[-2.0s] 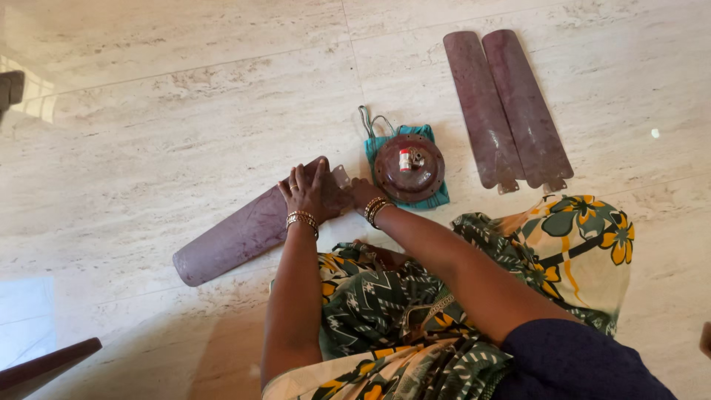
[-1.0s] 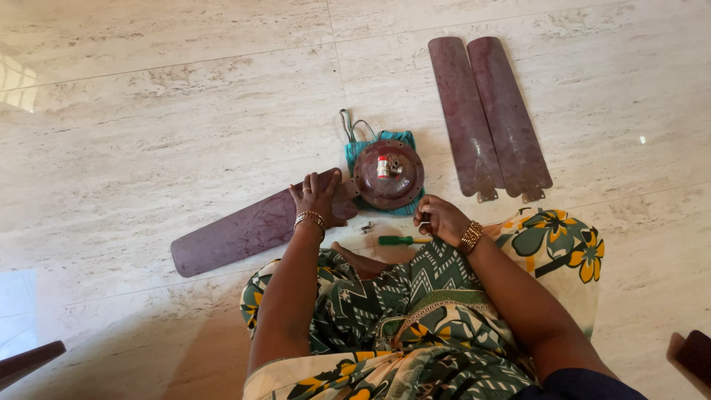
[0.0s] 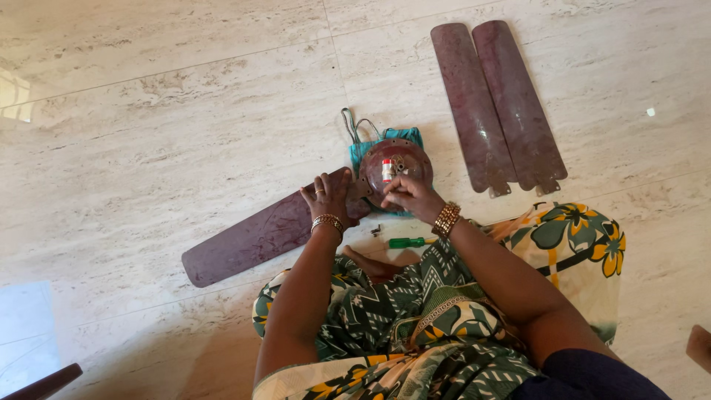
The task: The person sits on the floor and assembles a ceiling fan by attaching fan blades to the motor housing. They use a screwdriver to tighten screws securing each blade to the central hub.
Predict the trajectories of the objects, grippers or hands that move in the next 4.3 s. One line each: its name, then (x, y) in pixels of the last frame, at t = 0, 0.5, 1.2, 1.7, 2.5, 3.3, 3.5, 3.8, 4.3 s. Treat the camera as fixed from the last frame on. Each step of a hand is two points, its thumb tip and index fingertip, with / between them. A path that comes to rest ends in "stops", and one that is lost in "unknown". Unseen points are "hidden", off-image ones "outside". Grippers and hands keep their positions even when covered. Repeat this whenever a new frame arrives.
small metal screw: (386, 193) (355, 172) hidden hidden hidden hidden hidden hidden hidden
right hand: (390, 197)/(387, 194) (362, 168)/(360, 169) (364, 176)/(368, 175) (362, 183)/(365, 177) (360, 180)/(362, 175) (359, 185)/(357, 170) (368, 156)/(367, 157) (384, 254)/(378, 255) (386, 203)/(382, 198)

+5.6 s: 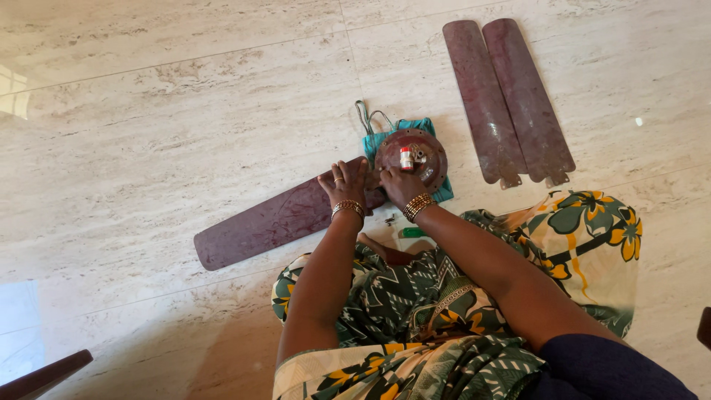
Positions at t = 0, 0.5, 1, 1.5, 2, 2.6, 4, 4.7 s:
maroon fan blade: (284, 217) (283, 216) (283, 216) (283, 216) (285, 215) (285, 217) (290, 212) (315, 213)
green-handled screwdriver: (414, 232) (414, 232) (414, 232) (414, 232) (414, 232) (414, 232) (414, 226) (470, 198)
left hand: (372, 215)/(364, 160) (372, 215)/(363, 159) (372, 215)/(364, 159) (372, 215)/(364, 158) (372, 216)/(364, 158) (373, 217)/(364, 160) (375, 208)/(356, 159) (395, 207)/(387, 170)
right hand: (381, 184)/(388, 179) (383, 188)/(389, 179) (386, 184)/(388, 177) (387, 185)/(384, 176) (380, 182)/(384, 174) (383, 184)/(387, 174) (419, 230)/(413, 218) (440, 196)/(443, 178)

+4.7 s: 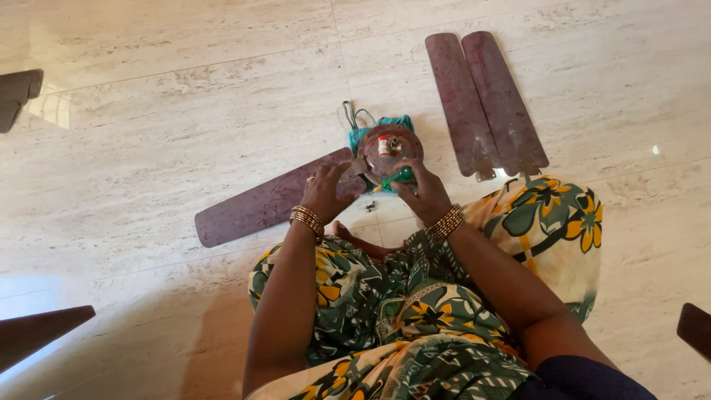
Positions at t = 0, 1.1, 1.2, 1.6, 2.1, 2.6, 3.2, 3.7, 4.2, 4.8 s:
maroon fan blade: (278, 201) (267, 187) (267, 185) (266, 185) (266, 187) (263, 186) (262, 188) stops
green-handled screwdriver: (394, 178) (362, 136) (362, 138) (362, 141) (363, 143) (361, 137) (361, 138) (362, 141) (357, 147) (358, 148)
left hand: (356, 198)/(349, 162) (360, 155)/(359, 145) (361, 155)/(358, 147) (362, 159)/(360, 148) (363, 162)/(360, 153) (365, 162)/(359, 136) (365, 162)/(363, 142) (366, 165)/(362, 144) (368, 165)/(364, 150) (368, 166)/(364, 155)
right hand: (393, 184)/(397, 168) (363, 144)/(348, 118) (363, 146)/(348, 122) (362, 149)/(352, 126) (361, 151)/(352, 129) (356, 147)/(358, 120) (358, 147)/(353, 125) (358, 146)/(350, 127) stops

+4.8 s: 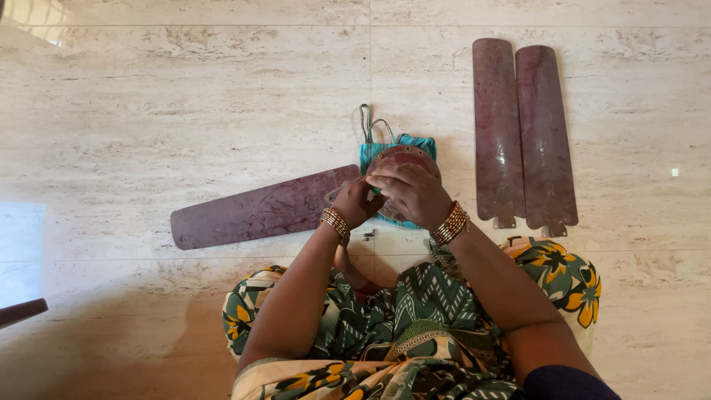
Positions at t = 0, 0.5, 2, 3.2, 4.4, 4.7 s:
green-handled screwdriver: (377, 191) (378, 189) (372, 195) (376, 197) (380, 186) (385, 174)
left hand: (383, 199)/(381, 186) (382, 201)/(380, 179) (379, 204)/(379, 189) (377, 208)/(379, 185) (374, 197)/(375, 179) (376, 184)/(375, 168)
right hand: (378, 197)/(371, 177) (377, 202)/(372, 175) (379, 204)/(363, 181) (376, 204)/(372, 183) (374, 193)/(377, 170) (387, 177)/(384, 153)

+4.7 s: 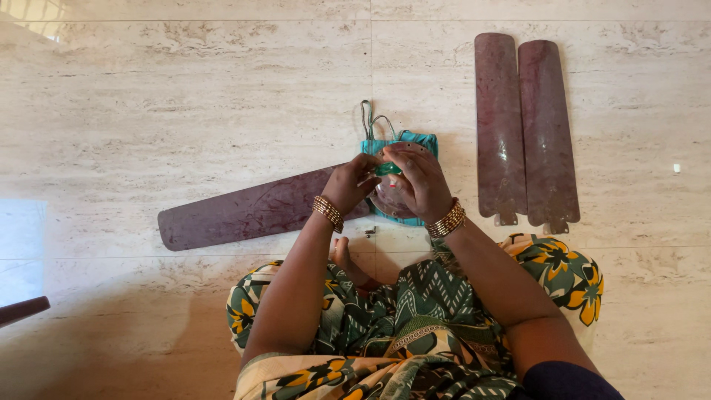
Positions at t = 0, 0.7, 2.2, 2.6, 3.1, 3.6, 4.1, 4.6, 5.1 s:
left hand: (376, 181)/(375, 164) (372, 175)/(378, 164) (367, 179)/(364, 173) (367, 180)/(366, 174) (369, 182)/(367, 173) (376, 190)/(376, 164) (381, 185)/(379, 163) (381, 187)/(382, 164) (379, 188)/(381, 172)
right hand: (387, 174)/(385, 149) (383, 176)/(382, 153) (386, 179)/(385, 158) (384, 179)/(384, 159) (382, 184)/(382, 160) (370, 183)/(379, 157) (376, 181)/(373, 155) (369, 185)/(373, 156) (369, 179)/(366, 155)

